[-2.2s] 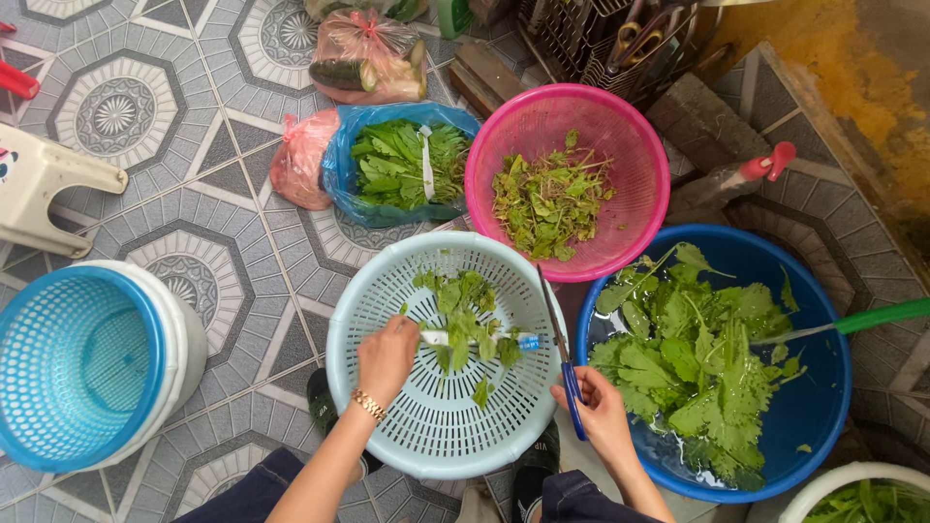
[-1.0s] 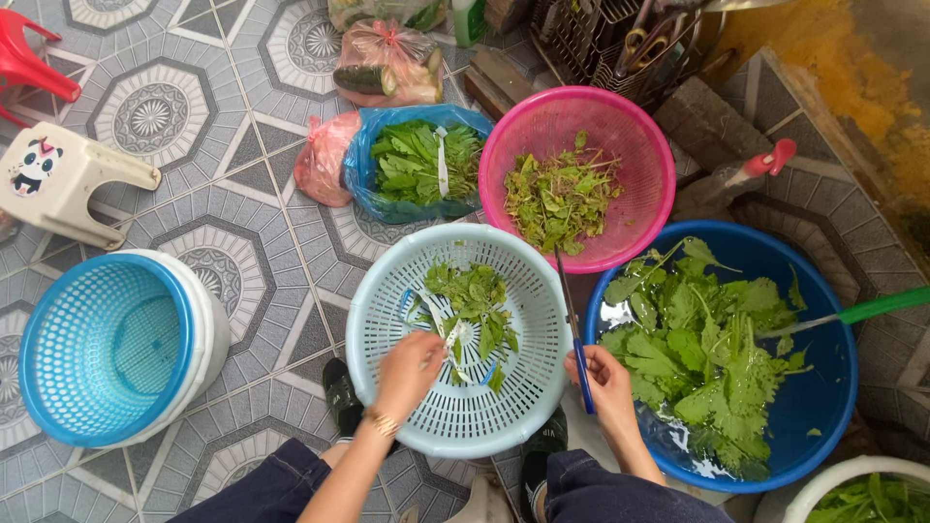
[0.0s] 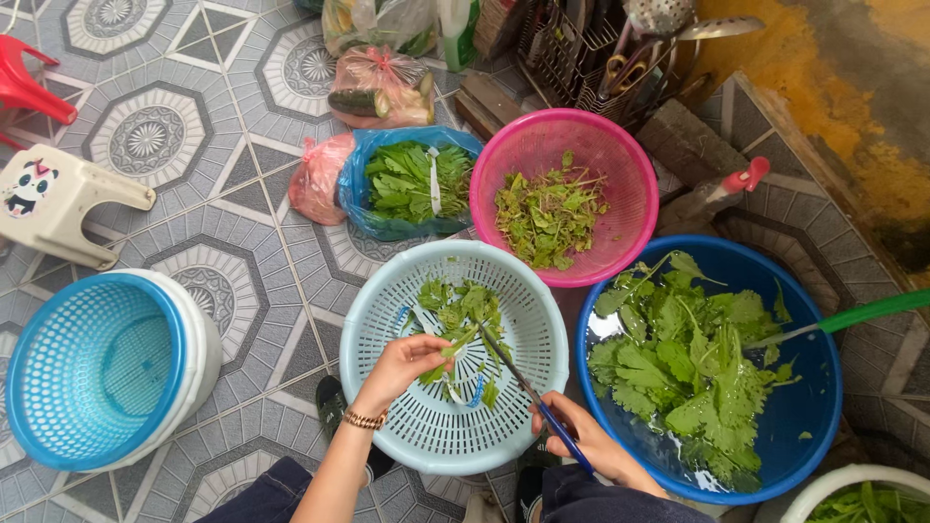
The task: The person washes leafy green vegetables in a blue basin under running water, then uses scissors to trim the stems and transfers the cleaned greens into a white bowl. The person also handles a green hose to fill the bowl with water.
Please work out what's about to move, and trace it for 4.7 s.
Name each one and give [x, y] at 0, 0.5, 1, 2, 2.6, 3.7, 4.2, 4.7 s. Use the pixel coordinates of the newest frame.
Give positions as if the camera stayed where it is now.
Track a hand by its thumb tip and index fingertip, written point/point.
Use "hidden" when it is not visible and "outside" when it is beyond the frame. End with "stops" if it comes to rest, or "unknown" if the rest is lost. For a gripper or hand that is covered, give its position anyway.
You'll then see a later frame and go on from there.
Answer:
light blue plastic colander: [453, 356] [453, 356] [453, 356] [431, 359] [449, 147] [322, 229] [424, 356] [464, 338]
blue-handled scissors: [538, 404] [545, 362] [592, 303] [569, 362] [579, 362] [567, 357] [461, 346] [474, 343]
leaf scraps with white and blue ties: [461, 331] [461, 331] [461, 331] [461, 331] [451, 146] [549, 212] stops
small green stem: [459, 344] [461, 311] [500, 232] hidden hidden hidden hidden hidden
left hand: [441, 358]/[449, 348] [454, 314]/[462, 306] [493, 243]/[491, 220] [350, 373]/[327, 373] [417, 257]/[398, 257] [273, 330]/[238, 312] [338, 388]/[334, 358] [385, 314]/[362, 290]
right hand: [551, 443]/[533, 418] [549, 386]/[552, 383] [598, 319]/[584, 326] [563, 377]/[572, 380] [575, 375]/[581, 379] [570, 385]/[573, 376] [480, 368]/[492, 345] [635, 260]/[638, 255]

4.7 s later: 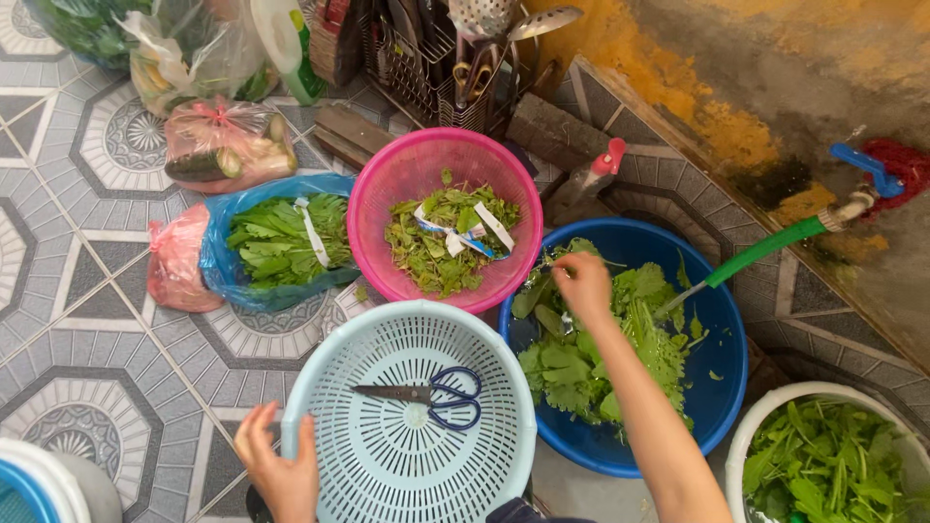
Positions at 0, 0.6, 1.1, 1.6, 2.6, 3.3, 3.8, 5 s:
bunch of broad leafy greens: [610, 346] [610, 346] [610, 346] [610, 346] [635, 336] [662, 360] [649, 371] [629, 339]
small leaf piece: [554, 261] [580, 226] hidden hidden hidden hidden hidden hidden
left hand: [308, 420]/[272, 404] [416, 388]/[413, 373] [487, 383]/[488, 365] [612, 371]/[617, 297] [600, 309]/[617, 269] [627, 355]/[614, 325] [615, 427]/[606, 354] [603, 368]/[574, 307]
right hand: [554, 270]/[555, 264] [577, 235]/[581, 236] [558, 243]/[560, 235] [670, 319]/[708, 307] [647, 295]/[670, 261] [685, 353]/[693, 325] [661, 414]/[681, 384] [627, 328]/[659, 289]

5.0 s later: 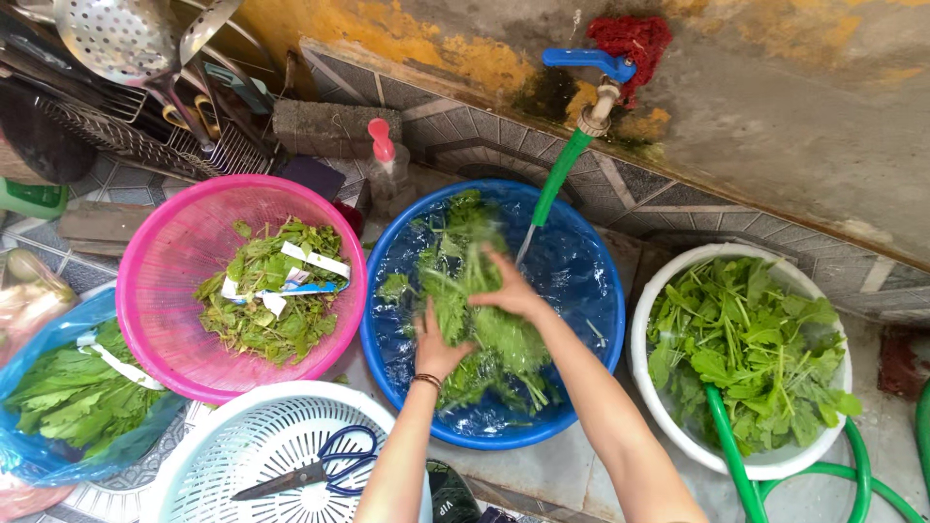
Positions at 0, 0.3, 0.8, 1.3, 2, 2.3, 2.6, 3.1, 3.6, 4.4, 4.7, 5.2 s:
bunch of broad leafy greens: [477, 312] [471, 320] [490, 333] [533, 314] [483, 321] [470, 301] [487, 322] [655, 298] [814, 374] [737, 333] [764, 361] [764, 361]
left hand: [472, 346]/[423, 299] [459, 343]/[418, 325] [477, 362]/[460, 301] [451, 366]/[426, 326] [487, 359]/[461, 338] [475, 347]/[469, 332] [510, 384]/[503, 359] [485, 387]/[437, 351] [494, 371]/[476, 344] [519, 396]/[510, 363] [521, 409]/[514, 374] [635, 443]/[626, 398]
right hand: [473, 301]/[491, 245] [483, 330]/[499, 295] [493, 331]/[492, 294] [519, 340]/[530, 271] [498, 350]/[503, 318] [474, 333]/[479, 322] [484, 338]/[488, 311] [650, 331]/[667, 282] [780, 381]/[822, 341] [690, 360]/[700, 332] [741, 364]/[740, 337] [837, 412]/[836, 398]

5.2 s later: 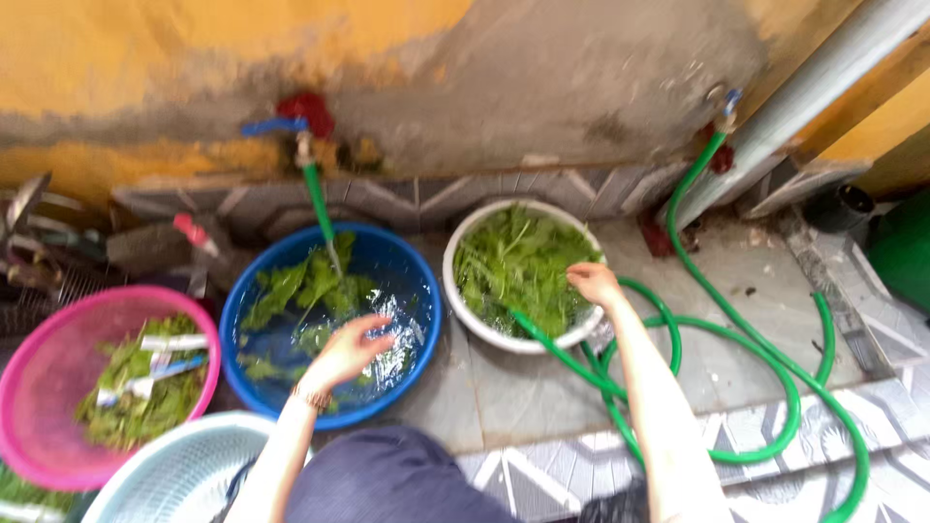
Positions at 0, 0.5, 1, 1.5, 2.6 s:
left hand: [389, 339]/[386, 318] [390, 347]/[392, 330] [409, 351]/[410, 337] [381, 345]/[376, 328] outside
right hand: [567, 275]/[567, 267] [740, 123]/[732, 124] [725, 95]/[715, 98] [599, 156]/[604, 157] [245, 184]/[229, 147]

